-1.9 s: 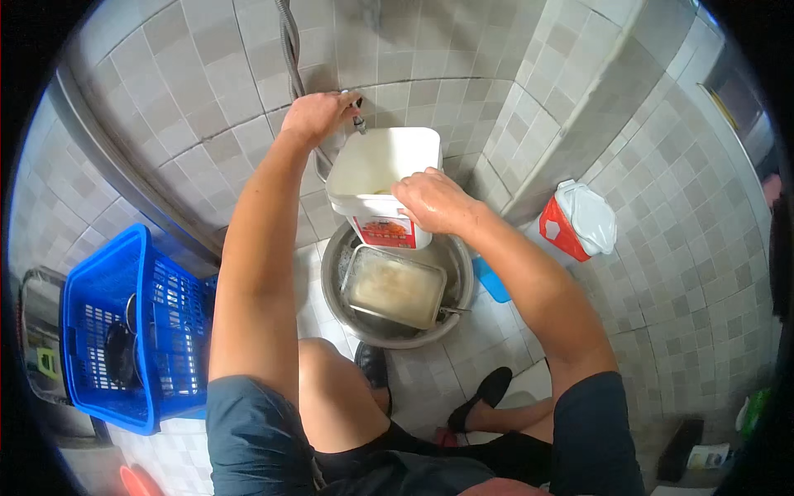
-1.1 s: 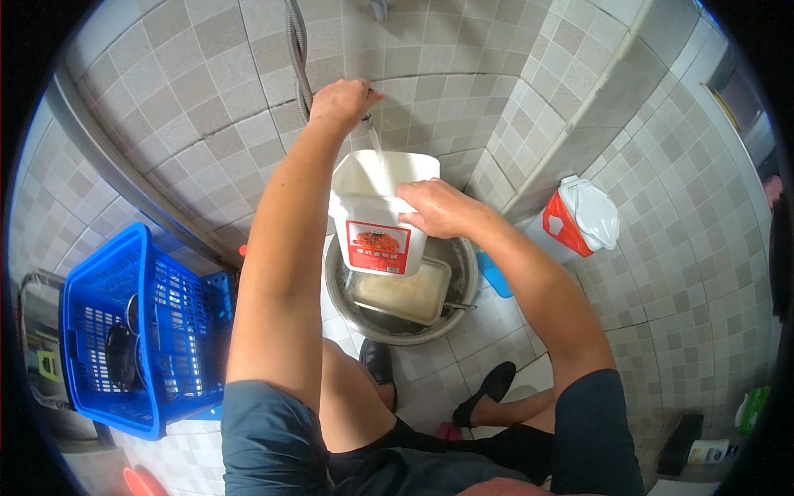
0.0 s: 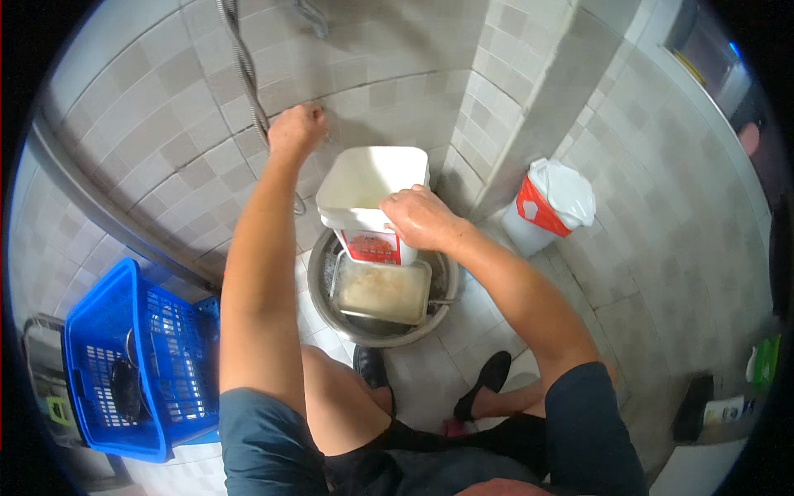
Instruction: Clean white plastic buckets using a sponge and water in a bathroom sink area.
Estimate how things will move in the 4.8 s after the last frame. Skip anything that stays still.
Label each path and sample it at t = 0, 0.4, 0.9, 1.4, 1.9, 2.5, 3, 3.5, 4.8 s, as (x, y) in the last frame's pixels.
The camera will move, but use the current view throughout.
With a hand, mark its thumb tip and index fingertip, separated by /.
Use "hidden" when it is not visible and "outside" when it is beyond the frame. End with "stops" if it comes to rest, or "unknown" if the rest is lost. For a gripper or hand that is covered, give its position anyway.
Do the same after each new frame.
white plastic bucket with red label: (372, 202) (483, 242) (511, 326) (483, 327) (475, 335) (491, 334) stops
yellow-green sponge cloth: hidden hidden hidden (460, 353) (477, 312) (475, 341) (472, 370) (475, 370) hidden
left hand: (326, 116)/(320, 116) (371, 160)/(351, 149) (484, 301)/(466, 314) (455, 333)/(439, 330) (447, 332)/(435, 331) (463, 331)/(454, 330) (457, 332)/(445, 330) stops
right hand: (389, 227)/(393, 217) (496, 272)/(501, 265) (505, 344)/(512, 340) (458, 361)/(466, 358) (470, 327)/(471, 321) (456, 366)/(455, 368) (472, 379)/(475, 376) (479, 379)/(481, 378) (460, 359)/(459, 354)

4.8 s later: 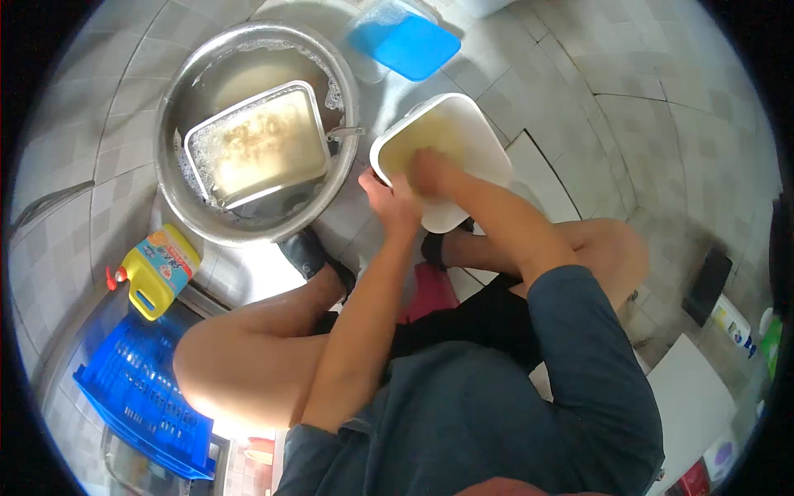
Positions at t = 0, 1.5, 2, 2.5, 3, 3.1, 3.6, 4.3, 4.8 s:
white plastic bucket with red label: (440, 157) (450, 153) (449, 152) (454, 152) (457, 151) (456, 151) (456, 147) (444, 142) (453, 143)
left hand: (394, 169)/(379, 169) (404, 162)/(388, 157) (390, 155)/(385, 149) (393, 155)/(386, 148) (404, 154)/(399, 148) (402, 154)/(396, 147) (395, 148)/(392, 139) (381, 141)/(383, 133) (397, 135)/(392, 131)
right hand: (421, 180)/(418, 172) (403, 187)/(402, 183) (391, 142)/(378, 152) (415, 192)/(416, 192) (407, 128)/(411, 125) (416, 115)/(413, 114) (419, 109)/(393, 109) (402, 114)/(374, 123) (446, 227)/(453, 219)

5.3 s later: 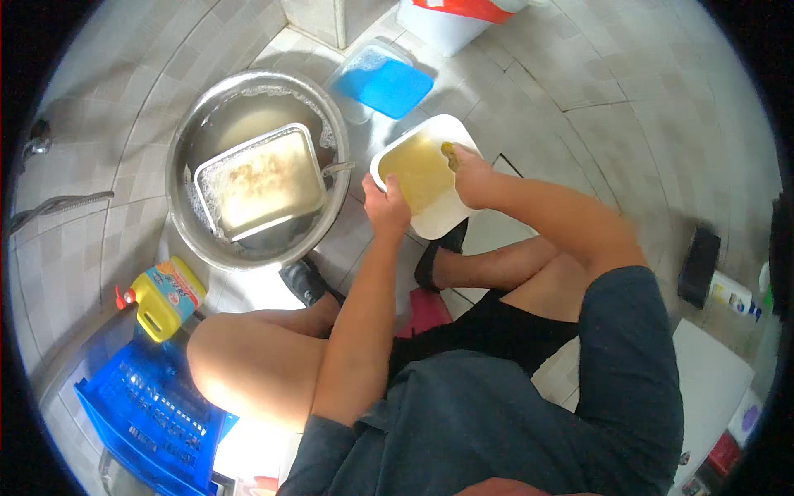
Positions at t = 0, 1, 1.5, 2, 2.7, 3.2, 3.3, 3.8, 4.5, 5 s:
white plastic bucket with red label: (426, 175) (427, 177) (427, 173) (427, 174) (435, 170) (429, 169) (428, 171) (432, 172) (432, 164) (445, 164)
yellow-green sponge cloth: (449, 153) (421, 146) (411, 189) (421, 143) (421, 141) (420, 139) (408, 144) (420, 148) hidden hidden
left hand: (390, 172)/(379, 170) (389, 175)/(372, 169) (385, 176)/(370, 172) (386, 177)/(372, 170) (395, 170)/(385, 165) (389, 172)/(377, 165) (389, 172)/(378, 165) (391, 170)/(382, 166) (389, 163)/(376, 161) (412, 161)/(387, 159)
right hand: (461, 185)/(463, 184) (422, 170)/(415, 156) (393, 213)/(385, 209) (409, 172)/(409, 144) (421, 217)/(419, 216) (411, 173)/(408, 152) (400, 177)/(394, 158) (414, 179)/(405, 156) (408, 212)/(413, 212) (413, 210)/(425, 199)

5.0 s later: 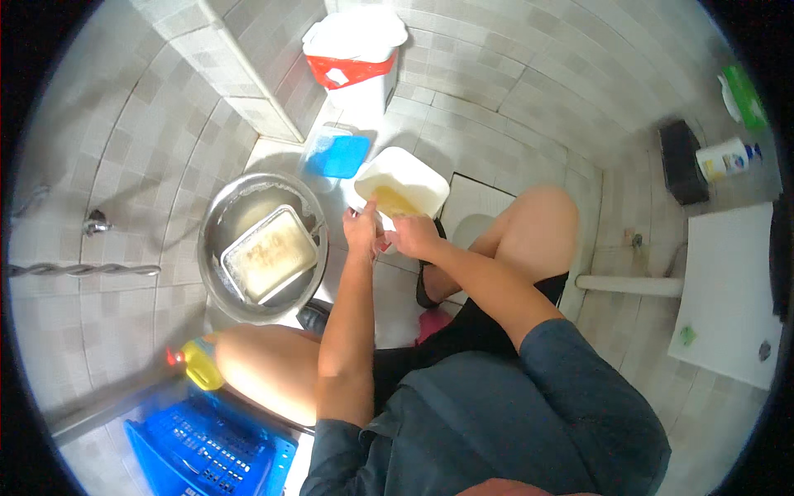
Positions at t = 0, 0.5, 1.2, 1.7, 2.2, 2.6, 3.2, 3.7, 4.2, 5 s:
white plastic bucket with red label: (401, 192) (425, 178) (497, 166) (519, 154) (453, 144) (394, 197) (378, 218) (369, 196) (341, 177) (386, 220)
yellow-green sponge cloth: hidden hidden hidden hidden hidden hidden (373, 261) (424, 172) (430, 170) (405, 195)
left hand: (372, 199)/(360, 206) (367, 225)/(363, 229) (396, 218)/(395, 218) (389, 220)/(387, 222) (379, 228)/(380, 230) (365, 235)/(371, 241) (364, 248)/(363, 247) (357, 237)/(355, 228) (339, 221)/(334, 210) (361, 243)/(360, 243)
right hand: (387, 235)/(397, 225) (423, 189)/(430, 186) (527, 178)/(517, 178) (556, 180)/(537, 174) (488, 159)/(479, 162) (389, 238)/(401, 228) (375, 265)/(379, 257) (430, 148)/(427, 146) (438, 143)/(435, 143) (404, 174)/(402, 173)

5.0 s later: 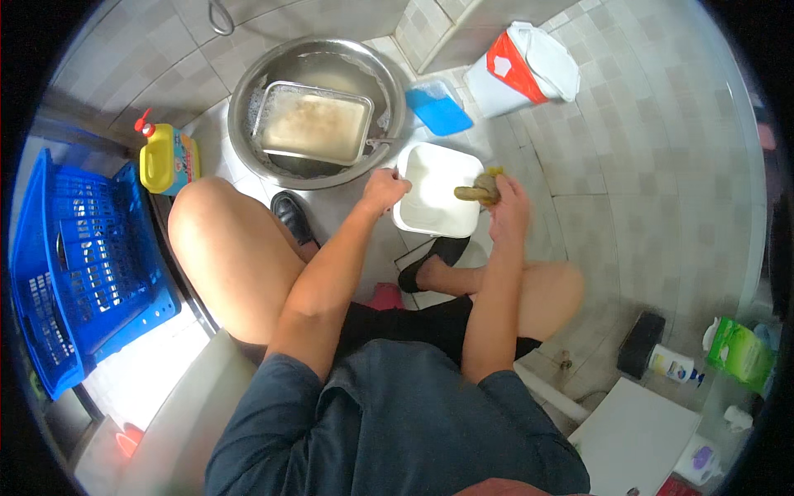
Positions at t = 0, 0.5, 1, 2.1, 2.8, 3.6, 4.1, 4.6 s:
white plastic bucket with red label: (438, 190) (429, 191) (430, 194) (439, 209) (445, 206) (431, 199) (398, 188) (360, 220)
yellow-green sponge cloth: (481, 188) (422, 205) (401, 180) (442, 204) (398, 221) hidden hidden hidden
left hand: (405, 186)/(399, 185) (401, 173)/(390, 167) (402, 171)/(397, 165) (411, 184)/(407, 179) (416, 179)/(411, 177) (403, 175)/(389, 180) (353, 187)/(344, 194) (298, 172)/(302, 176)
right hand: (499, 176)/(494, 174) (427, 194)/(423, 194) (396, 189)/(395, 185) (419, 210)/(433, 204) (391, 210)/(389, 221) (420, 247)/(416, 242) (383, 233)/(383, 232) (362, 277)/(360, 276)

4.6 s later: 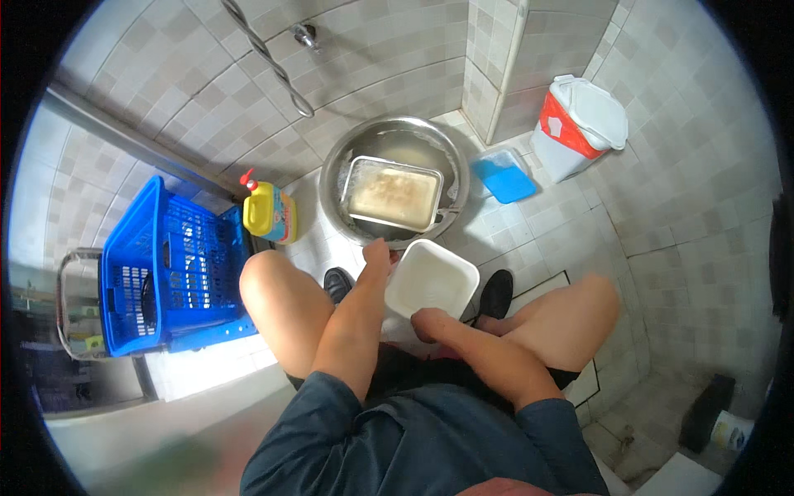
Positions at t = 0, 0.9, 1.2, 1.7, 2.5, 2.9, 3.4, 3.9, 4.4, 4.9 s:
white plastic bucket with red label: (432, 281) (434, 292) (416, 295) (407, 300) (437, 281) (462, 253) (469, 228) (475, 236) (487, 209) (412, 187)
yellow-green sponge cloth: hidden hidden hidden hidden hidden hidden hidden (457, 271) (457, 253) (447, 195)
large round steel basin: (393, 182) (388, 193) (361, 192) (363, 197) (363, 197) (363, 197) (368, 194) stops
left hand: (381, 235)/(386, 239) (330, 231)/(327, 235) (290, 228)/(285, 233) (308, 242)/(305, 243) (405, 279)/(395, 285) (432, 250)/(419, 257) (432, 215)/(421, 222) (444, 251)/(433, 253) (442, 226)/(435, 221) (369, 204)/(363, 187)
right hand: (427, 333)/(426, 332) (435, 340)/(436, 338) (412, 344)/(415, 341) (416, 342)/(418, 338) (460, 324)/(467, 318) (483, 294)/(485, 294) (475, 268)/(475, 269) (462, 275)/(462, 273) (465, 264)/(465, 259) (428, 220)/(455, 209)

